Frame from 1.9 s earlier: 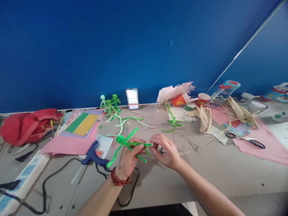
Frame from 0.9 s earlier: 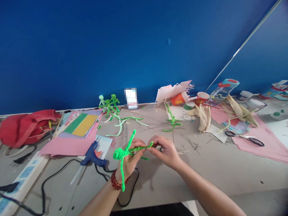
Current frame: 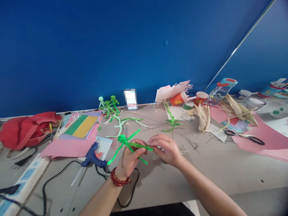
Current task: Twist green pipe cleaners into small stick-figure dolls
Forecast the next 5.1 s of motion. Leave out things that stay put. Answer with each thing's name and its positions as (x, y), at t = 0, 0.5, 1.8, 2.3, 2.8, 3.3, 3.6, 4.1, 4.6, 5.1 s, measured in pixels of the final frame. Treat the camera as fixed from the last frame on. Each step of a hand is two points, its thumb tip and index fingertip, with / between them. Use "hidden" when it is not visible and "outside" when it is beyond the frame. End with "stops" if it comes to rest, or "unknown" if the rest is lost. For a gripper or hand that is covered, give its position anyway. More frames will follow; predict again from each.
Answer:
green pipe-cleaner stick-figure doll: (128, 144) (124, 146) (124, 149) (126, 153) (126, 144) (125, 144) (124, 147) (122, 155) (122, 145) (123, 145)
left hand: (146, 148)/(144, 147) (143, 148)/(143, 149) (142, 147)/(142, 146) (145, 149)/(146, 150) (144, 146)/(143, 146) (143, 147)/(142, 146) (143, 147)/(142, 149) (141, 149)/(143, 149) (140, 144)/(139, 144) (142, 145)/(141, 145)
right hand: (153, 146)/(149, 147) (150, 148)/(147, 149) (147, 151)/(146, 147) (149, 144)/(151, 147) (151, 143)/(151, 143) (147, 152)/(145, 146) (146, 151)/(147, 149) (148, 149)/(149, 154) (149, 150)/(145, 145) (147, 150)/(146, 147)

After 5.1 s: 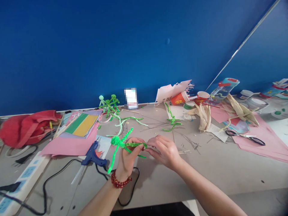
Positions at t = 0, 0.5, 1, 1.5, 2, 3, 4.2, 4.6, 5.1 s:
green pipe-cleaner stick-figure doll: (123, 145) (125, 154) (124, 149) (125, 151) (124, 146) (124, 148) (122, 147) (120, 156) (122, 159)
left hand: (143, 144)/(142, 145) (144, 149)/(144, 149) (143, 146)/(142, 148) (144, 148)/(144, 149) (142, 145)/(141, 145) (143, 146)/(141, 147) (143, 146)/(141, 147) (142, 148)/(140, 150) (143, 149)/(141, 151)
right hand: (148, 149)/(146, 146) (149, 146)/(151, 147) (150, 145)/(151, 146) (150, 145)/(152, 148) (148, 151)/(148, 146) (149, 147)/(151, 149) (149, 148)/(145, 147) (149, 149)/(147, 150) (150, 149)/(150, 153)

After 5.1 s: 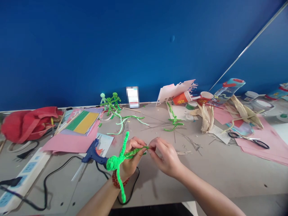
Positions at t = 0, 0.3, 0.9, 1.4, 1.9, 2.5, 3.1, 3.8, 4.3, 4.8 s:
green pipe-cleaner stick-figure doll: (122, 158) (121, 148) (122, 147) (124, 146) (124, 144) (126, 142) (127, 140) (133, 137) (134, 135) (134, 135)
left hand: (144, 149)/(142, 150) (143, 147)/(140, 148) (145, 148)/(141, 148) (146, 149)/(142, 150) (146, 147)/(141, 148) (144, 146)/(143, 147) (145, 147)/(144, 148) (137, 138)/(139, 136) stops
right hand: (151, 149)/(151, 153) (149, 153)/(150, 152) (147, 153)/(151, 151) (149, 152)/(150, 150) (149, 151)/(149, 152) (148, 150)/(149, 155) (147, 154)/(148, 154) (149, 143)/(149, 150) (149, 143)/(150, 150) (152, 140)/(153, 146)

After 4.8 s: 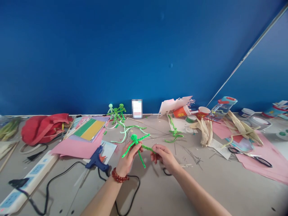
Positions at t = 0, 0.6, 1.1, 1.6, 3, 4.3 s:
long green pipe cleaner: (136, 127) (136, 127) (136, 127) (136, 127) (133, 128) (182, 172)
left hand: (139, 145)/(141, 143) (139, 142)/(143, 144) (143, 146)/(146, 147) (143, 148)/(144, 148) (136, 142)/(139, 142) (138, 145)/(141, 145)
right hand: (153, 148)/(154, 155) (154, 143)/(151, 153) (147, 152)/(148, 157) (150, 148)/(147, 156) (140, 129)/(139, 131) (166, 139)/(165, 140)

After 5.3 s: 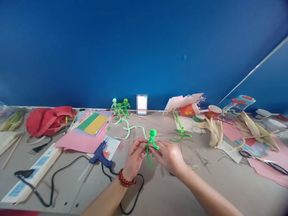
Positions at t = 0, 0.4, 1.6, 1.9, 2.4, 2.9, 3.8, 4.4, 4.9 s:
green pipe-cleaner stick-figure doll: (150, 142) (150, 143) (146, 142) (147, 142) (144, 140) (143, 139) (148, 139) (146, 138) (145, 139)
long green pipe cleaner: (149, 161) hidden hidden hidden hidden (151, 179) (144, 182) (137, 183) (134, 183)
right hand: (153, 146)/(153, 150) (151, 148)/(150, 152) (151, 145)/(150, 148) (151, 145)/(150, 148) (150, 147)/(150, 150) (150, 143)/(149, 142) (149, 142)/(149, 142) (150, 141)/(148, 144) (151, 143)/(145, 142)

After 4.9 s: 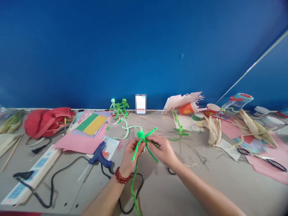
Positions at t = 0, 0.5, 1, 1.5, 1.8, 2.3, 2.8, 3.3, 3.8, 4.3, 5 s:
long green pipe cleaner: (133, 183) (131, 185) (130, 185) (132, 185) (132, 185) (132, 185) (131, 185) (136, 185) (136, 186) (137, 182) (139, 182)
left hand: (146, 145)/(144, 144) (146, 144)/(143, 146) (140, 141)/(138, 149) (145, 145)/(143, 147) (145, 146)/(142, 146) (145, 144)/(143, 144) (145, 146)/(144, 148) (146, 145)/(144, 142) (145, 147)/(145, 146) (147, 148)/(146, 146) (143, 146)/(144, 150)
right hand: (149, 143)/(144, 142) (148, 144)/(145, 143) (156, 145)/(152, 138) (147, 145)/(148, 145) (146, 144)/(148, 146) (147, 144)/(147, 145) (148, 143)/(148, 145) (149, 144)/(148, 146) (149, 144)/(147, 145) (147, 143)/(148, 146) (145, 146)/(148, 147)

